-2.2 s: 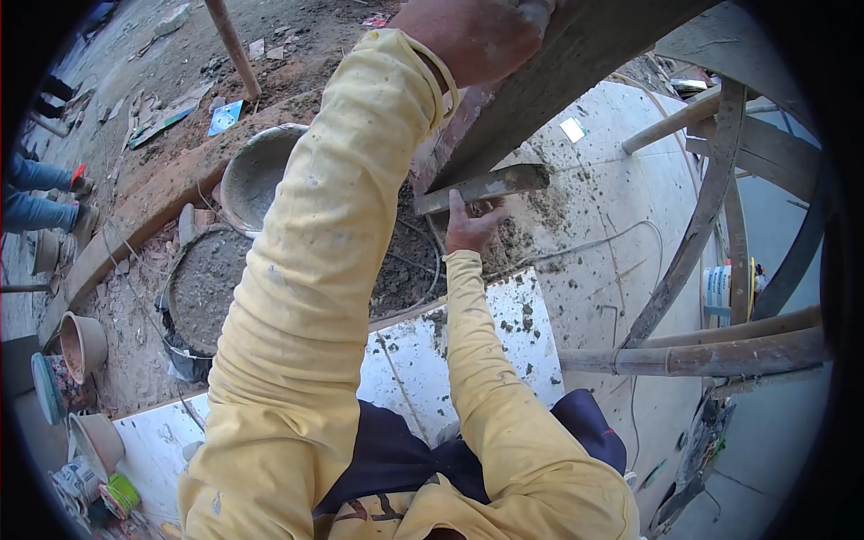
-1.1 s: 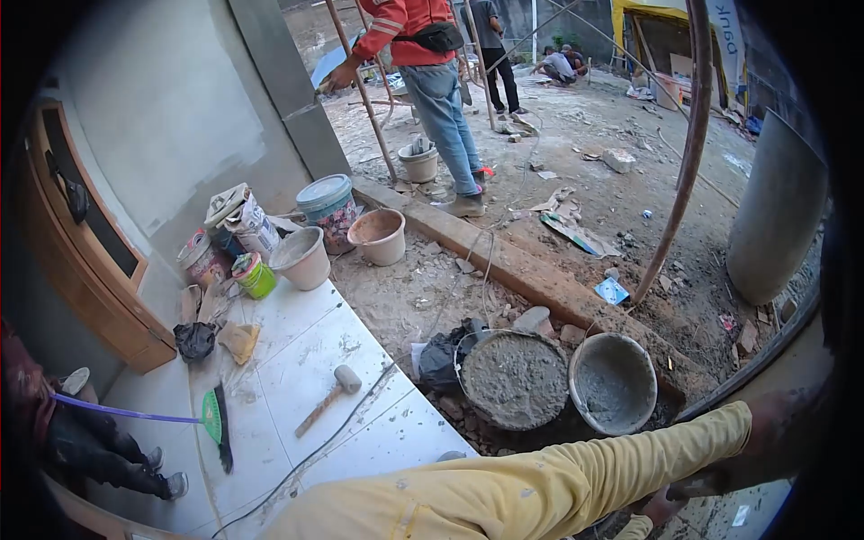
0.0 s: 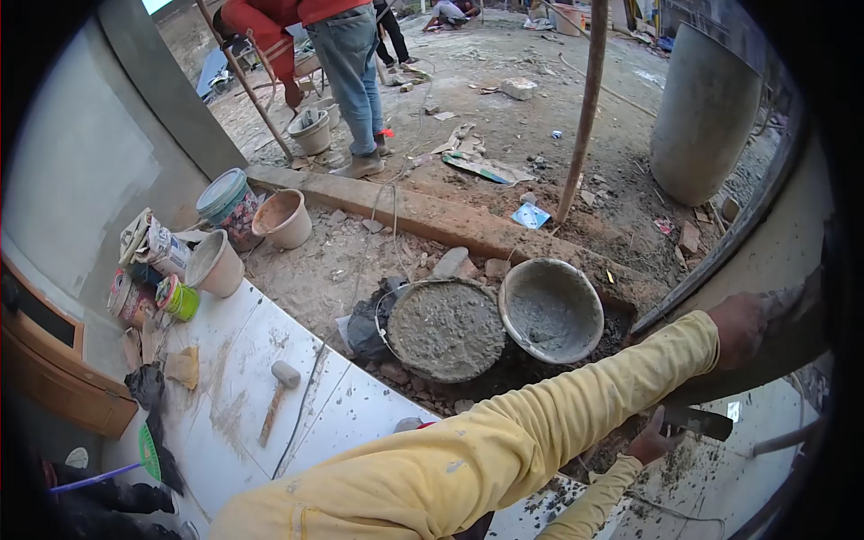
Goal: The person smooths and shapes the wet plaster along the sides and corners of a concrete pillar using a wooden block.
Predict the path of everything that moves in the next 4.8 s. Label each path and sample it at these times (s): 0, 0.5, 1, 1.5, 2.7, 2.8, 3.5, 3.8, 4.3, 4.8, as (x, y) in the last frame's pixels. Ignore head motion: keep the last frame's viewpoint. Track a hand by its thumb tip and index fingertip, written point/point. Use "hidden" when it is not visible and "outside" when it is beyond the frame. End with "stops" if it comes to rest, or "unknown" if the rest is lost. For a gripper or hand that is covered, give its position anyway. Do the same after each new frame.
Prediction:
wooden plastering block: (682, 420) (667, 408) (676, 420) (712, 416) (679, 406) (666, 410) (668, 445) (614, 460) (594, 449) (585, 448)
left hand: (754, 324)/(788, 283) (761, 325)/(796, 283) (760, 322)/(792, 282) (753, 324)/(793, 286) (757, 317)/(799, 282) (752, 321)/(792, 283) (753, 326)/(791, 288) (757, 323)/(795, 285) (758, 325)/(793, 285) (770, 348)/(801, 290)
right hand: (662, 407)/(681, 420) (651, 404)/(671, 417) (659, 407)/(675, 421) (687, 408)/(706, 420) (653, 402)/(674, 413) (643, 404)/(665, 416) (649, 431)/(667, 451) (623, 448)/(648, 456) (578, 452)/(601, 442) (592, 442)/(608, 447)

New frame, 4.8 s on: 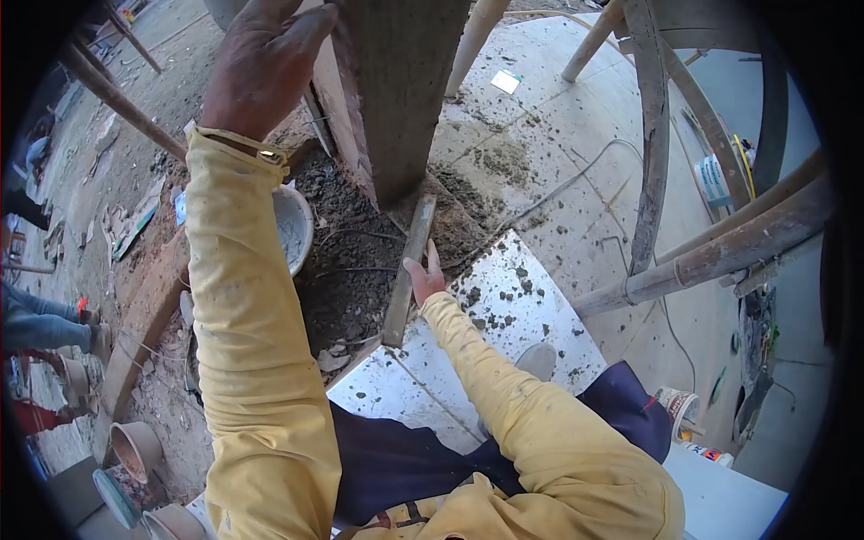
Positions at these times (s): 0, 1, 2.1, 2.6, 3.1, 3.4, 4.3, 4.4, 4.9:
wooden plastering block: (410, 267) (377, 201) (387, 180) (387, 188) (383, 217) (378, 222) (415, 213) (437, 196) (447, 206)
left hand: (349, 0)/outside (355, 7)/outside (362, 12)/outside (364, 10)/outside outside outside outside outside outside
right hand: (404, 260)/(428, 239) (359, 215)/(402, 191) (369, 198)/(411, 171) (366, 198)/(410, 173) (376, 216)/(406, 199) (381, 214)/(405, 203) (424, 201)/(437, 190) (446, 188)/(453, 170) (452, 190)/(452, 175)

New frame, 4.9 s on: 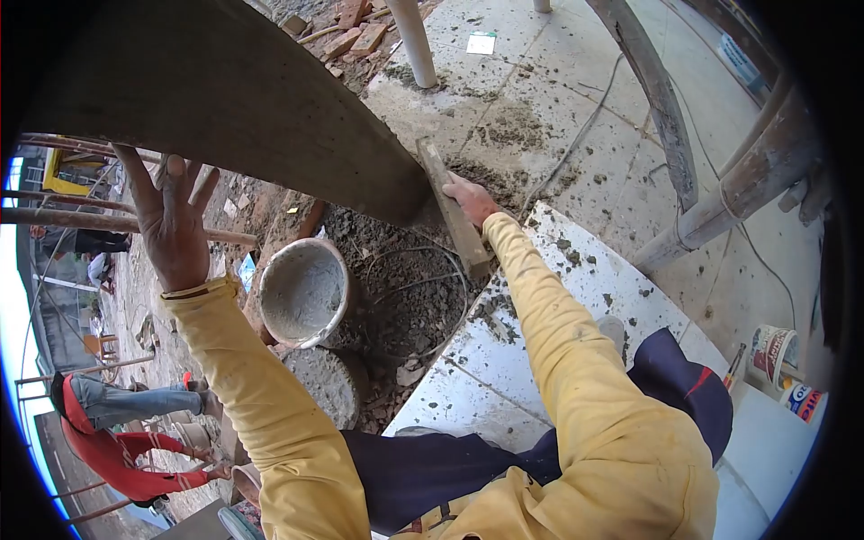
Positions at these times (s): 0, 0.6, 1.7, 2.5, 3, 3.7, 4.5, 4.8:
wooden plastering block: (452, 207) (386, 230) (383, 229) (375, 212) (387, 246) (388, 247) (382, 253) (375, 237)
right hand: (447, 190)/(448, 171) (384, 228)/(420, 193) (378, 204)/(411, 173) (366, 195)/(402, 159) (395, 207)/(423, 189) (401, 206)/(427, 192) (394, 214)/(419, 198) (385, 212)/(414, 191)

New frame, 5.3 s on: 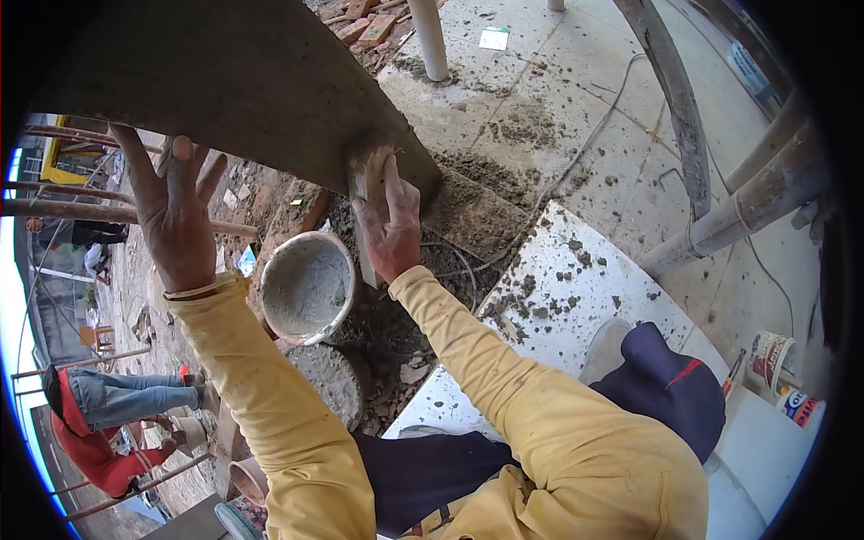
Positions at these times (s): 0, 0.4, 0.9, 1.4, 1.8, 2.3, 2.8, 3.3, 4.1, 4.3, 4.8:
wooden plastering block: (374, 209) (395, 245) (394, 242) (358, 158) (363, 135) (379, 150) (368, 134) hidden (215, 112) hidden (143, 101)
right hand: (362, 205)/(401, 163) (411, 204)/(434, 191) (406, 205)/(433, 190) (337, 164)/(381, 102) (341, 150)/(382, 92) (363, 158)/(392, 103) (353, 142)/(375, 81) unknown

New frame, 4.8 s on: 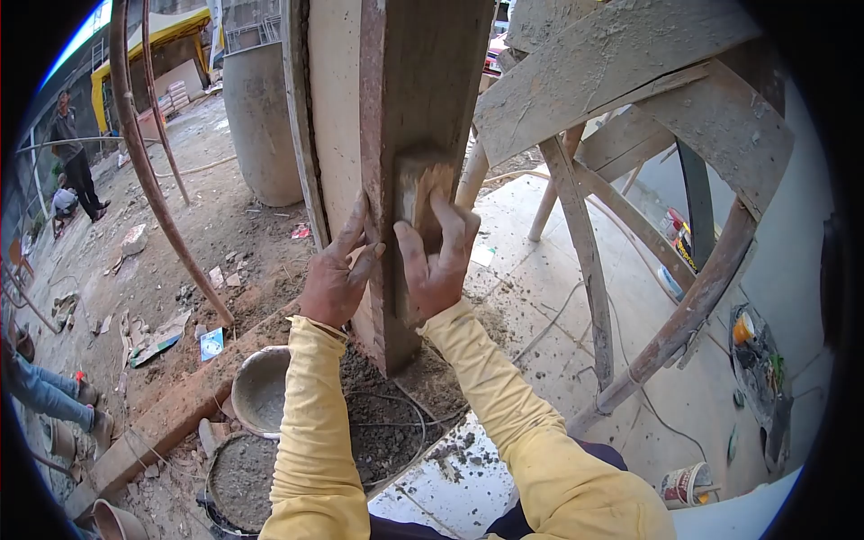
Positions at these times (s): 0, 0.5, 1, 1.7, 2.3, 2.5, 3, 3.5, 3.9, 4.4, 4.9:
wooden plastering block: (425, 227) (423, 248) (460, 158) (477, 53) (497, 18) (468, 135) outside (549, 163) outside hidden hidden
left hand: (380, 249)/(359, 198) (376, 250)/(359, 199) (376, 249)/(357, 196) (373, 252)/(356, 195) (321, 286)/(284, 246) (274, 389)/(242, 354) outside/(171, 522) outside outside outside (138, 514)/(141, 467)
right hand: (403, 219)/(440, 184) (401, 245)/(434, 218) (439, 133)/(481, 105) outside outside (466, 113)/(495, 110) outside (507, 112)/(501, 107) outside unknown

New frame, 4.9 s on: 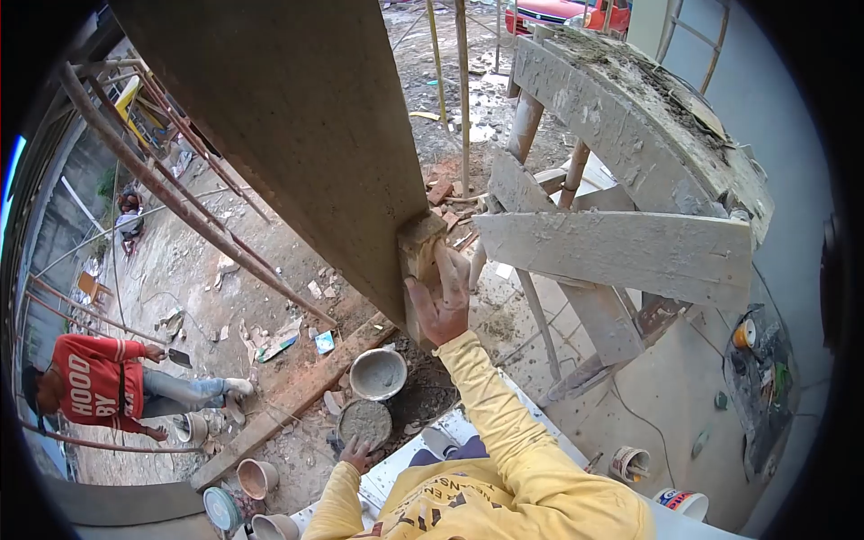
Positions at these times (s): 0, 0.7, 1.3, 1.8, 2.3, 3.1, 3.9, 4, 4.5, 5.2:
wooden plastering block: (425, 277) (395, 199) (381, 142) (398, 184) (397, 186) (431, 296) (445, 298) (436, 275) (439, 304) (428, 334)
left hand: (368, 443)/(356, 433) (369, 442)/(363, 426) (372, 453)/(358, 447) (381, 443)/(368, 437) (378, 443)/(367, 439) (366, 452)/(355, 448) (373, 459)/(359, 455) (374, 459)/(360, 454) (373, 451)/(361, 445) (364, 458)/(352, 451)
right hand: (410, 283)/(437, 243) (377, 221)/(409, 152) (358, 182)/(396, 92) (378, 209)/(408, 130) (374, 208)/(405, 134) (418, 307)/(440, 275) (426, 307)/(452, 283) (415, 286)/(445, 257) (421, 308)/(449, 286) (431, 313)/(456, 293)

